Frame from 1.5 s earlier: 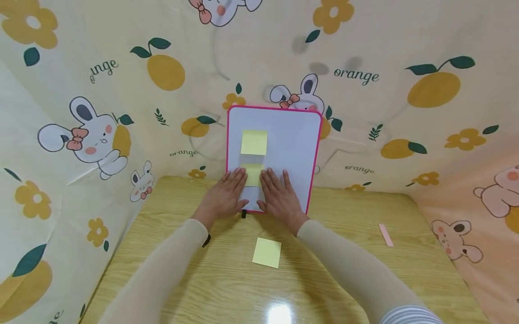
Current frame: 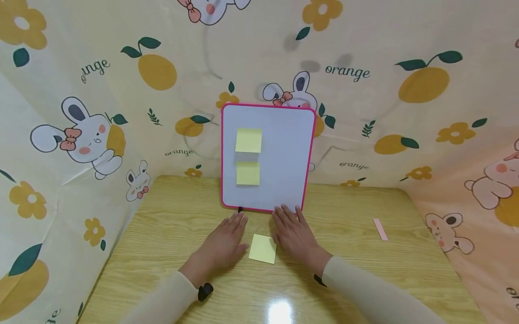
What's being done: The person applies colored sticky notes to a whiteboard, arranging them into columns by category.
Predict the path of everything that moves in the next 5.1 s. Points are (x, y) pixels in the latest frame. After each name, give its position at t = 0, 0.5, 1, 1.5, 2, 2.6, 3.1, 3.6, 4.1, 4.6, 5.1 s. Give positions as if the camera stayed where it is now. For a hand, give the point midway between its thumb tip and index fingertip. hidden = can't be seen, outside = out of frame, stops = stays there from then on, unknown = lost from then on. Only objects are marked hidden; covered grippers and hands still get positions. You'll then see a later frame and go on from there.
yellow square sticky note pad: (263, 249) (263, 249) (264, 248) (258, 243) (251, 240) (241, 238) stops
left hand: (252, 230) (262, 259) unknown
right hand: (279, 223) (279, 250) (275, 261) (269, 257) (261, 252) (251, 249) unknown

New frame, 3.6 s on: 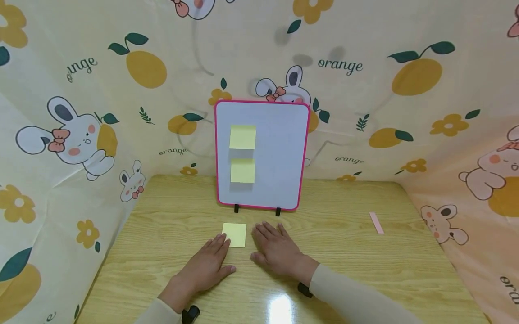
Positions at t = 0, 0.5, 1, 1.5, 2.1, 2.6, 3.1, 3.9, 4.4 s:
narrow pink sticky note pad: (376, 222) (376, 222) (376, 222) (376, 218) (359, 217) (340, 218) (315, 221) (283, 228) (274, 232)
right hand: (258, 241) (321, 227) (373, 227) (375, 230) (357, 229) (339, 231) (317, 236) (284, 244) (275, 249)

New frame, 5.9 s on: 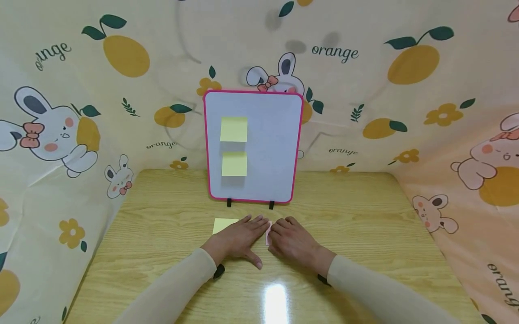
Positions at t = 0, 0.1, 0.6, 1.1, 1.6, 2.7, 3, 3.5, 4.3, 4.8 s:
single pink sticky note strip: hidden hidden hidden hidden hidden hidden (269, 228) (269, 227) (270, 217) (280, 158)
right hand: (275, 242) (275, 241) (276, 240) (276, 240) (279, 232) (280, 232) (278, 233) (279, 225) (281, 207) (291, 161)

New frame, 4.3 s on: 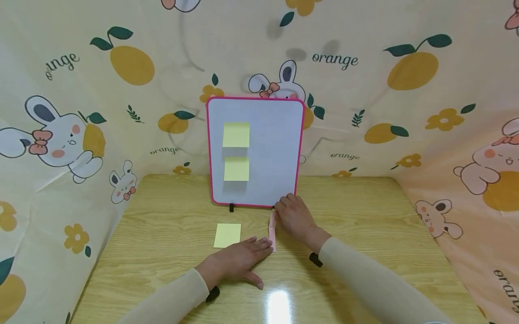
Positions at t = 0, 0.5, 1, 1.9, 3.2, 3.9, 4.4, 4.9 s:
single pink sticky note strip: (272, 221) (282, 162) (279, 136) stops
left hand: (274, 266) (274, 267) (274, 267) (273, 267) (276, 255) (267, 166) (273, 148) (273, 147)
right hand: (283, 211) (292, 165) (292, 140) (289, 137) (284, 150) (282, 154) (282, 155) unknown

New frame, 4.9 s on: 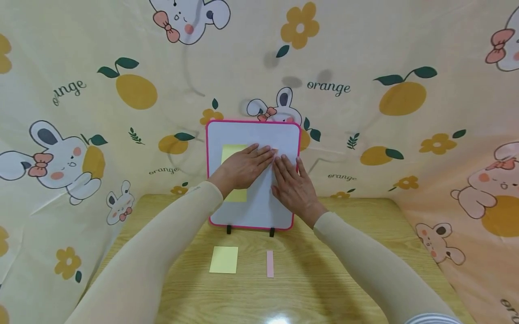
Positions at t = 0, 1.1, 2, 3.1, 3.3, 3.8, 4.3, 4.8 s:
left hand: (271, 166) (274, 162) (274, 160) (270, 171) (270, 178) (267, 188) (266, 208) (263, 237)

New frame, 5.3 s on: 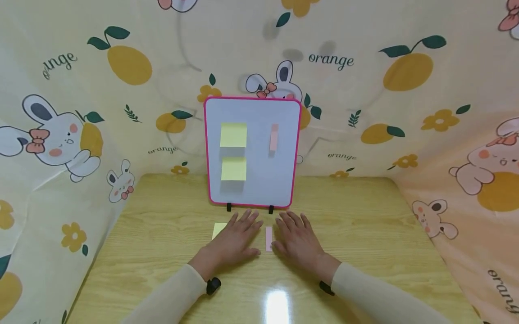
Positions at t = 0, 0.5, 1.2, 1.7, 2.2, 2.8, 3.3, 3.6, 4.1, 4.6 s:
right hand: (280, 230) (276, 241) (276, 245) (276, 247) (276, 245) (277, 240) (277, 238) (275, 237) (274, 240) (274, 242)

